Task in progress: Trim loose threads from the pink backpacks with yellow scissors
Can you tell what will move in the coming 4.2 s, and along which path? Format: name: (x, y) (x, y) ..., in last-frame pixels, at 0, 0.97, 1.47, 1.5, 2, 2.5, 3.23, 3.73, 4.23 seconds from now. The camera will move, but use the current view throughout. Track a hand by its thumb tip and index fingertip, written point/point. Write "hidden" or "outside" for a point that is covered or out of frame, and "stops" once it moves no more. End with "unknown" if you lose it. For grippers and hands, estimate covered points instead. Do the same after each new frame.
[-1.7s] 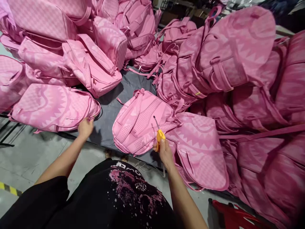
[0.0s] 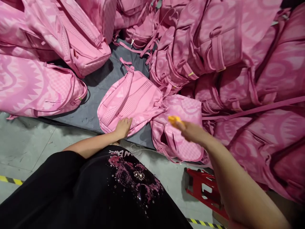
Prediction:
yellow tool with metal tip: (174, 120) (142, 146) (126, 133) (128, 135) (132, 137) (135, 146) (119, 147) (123, 146) (127, 152)
pink shark-print backpack: (131, 104) (133, 102) (134, 101) (134, 101) (134, 100) (134, 100) (134, 101) (136, 99) (124, 99)
right hand: (170, 122)/(173, 131) (141, 149)/(142, 153) (124, 136)/(127, 137) (126, 137)/(129, 140) (130, 140)/(132, 143) (132, 148)/(132, 150) (117, 150)/(118, 152) (119, 149)/(122, 149) (126, 157)/(126, 156)

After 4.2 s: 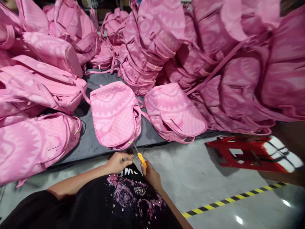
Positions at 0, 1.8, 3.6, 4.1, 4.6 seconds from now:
yellow tool with metal tip: (142, 160) (140, 120) (130, 134) (139, 118) (143, 124)
pink shark-print backpack: (115, 114) (107, 118) (121, 109) (117, 113) (118, 116)
left hand: (133, 158)/(135, 149) (106, 106)/(105, 117) (127, 110)/(120, 113) (131, 141)/(131, 142) (133, 149)/(135, 147)
right hand: (143, 165)/(143, 164) (137, 123)/(144, 124) (132, 130)/(132, 137) (134, 116)/(139, 115) (136, 106)/(141, 108)

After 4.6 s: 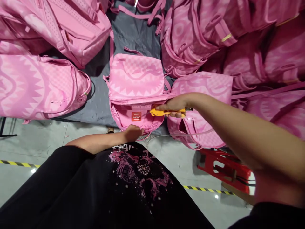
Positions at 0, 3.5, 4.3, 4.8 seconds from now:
yellow tool with metal tip: (161, 113) hidden (170, 111) (145, 91)
pink shark-print backpack: (137, 92) (250, 111) stops
pink shark-print backpack: (41, 88) (130, 94) (127, 101) (123, 99)
left hand: (138, 133)/(140, 131) (104, 125)/(105, 121) (105, 102)/(107, 103) (97, 101)/(105, 108)

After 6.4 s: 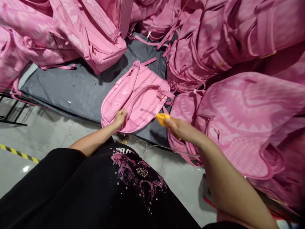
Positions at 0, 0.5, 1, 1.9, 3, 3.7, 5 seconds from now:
yellow tool with metal tip: (151, 130) (142, 142) (130, 133) (159, 171) hidden (184, 151) (136, 145)
pink shark-print backpack: (135, 100) (136, 98) (137, 96) (134, 93) (136, 95) (121, 102) (132, 98)
left hand: (126, 109)/(124, 113) (111, 100)/(111, 102) (114, 97)/(114, 101) (111, 90)/(117, 97) (111, 91)/(116, 97) (93, 99)/(98, 103) (105, 99)/(111, 102)

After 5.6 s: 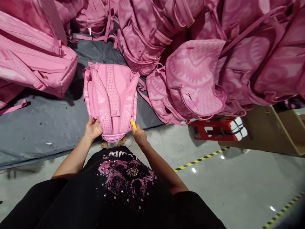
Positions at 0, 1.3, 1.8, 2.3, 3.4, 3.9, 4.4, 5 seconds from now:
yellow tool with metal tip: (133, 125) (129, 146) (136, 144) (139, 144) hidden (129, 145) (136, 137) (145, 128)
pink shark-print backpack: (111, 101) (110, 98) (113, 93) hidden (125, 119) (110, 112) (105, 110) (110, 106)
left hand: (91, 115)/(102, 115) (106, 123)/(101, 114) (121, 120)/(126, 108) unknown
right hand: (132, 128)/(135, 127) (131, 147)/(134, 149) (137, 147)/(136, 148) (139, 149)/(137, 147) unknown

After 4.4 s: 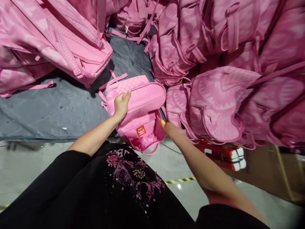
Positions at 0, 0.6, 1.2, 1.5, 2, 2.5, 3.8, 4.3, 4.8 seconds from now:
yellow tool with metal tip: (150, 144) (161, 138) (153, 137) (149, 134) (146, 134) (149, 136) hidden hidden (147, 113)
pink shark-print backpack: (136, 113) (142, 110) (145, 108) (146, 109) (147, 108) (149, 109) (150, 103) (145, 99) (137, 95)
left hand: (131, 89)/(124, 102) (143, 90)/(132, 102) (148, 94)/(135, 103) (147, 94)/(134, 103) (149, 95)/(135, 103) (146, 92)/(134, 101) (148, 99)/(135, 106) (154, 102)/(140, 107) (141, 93)/(129, 100)

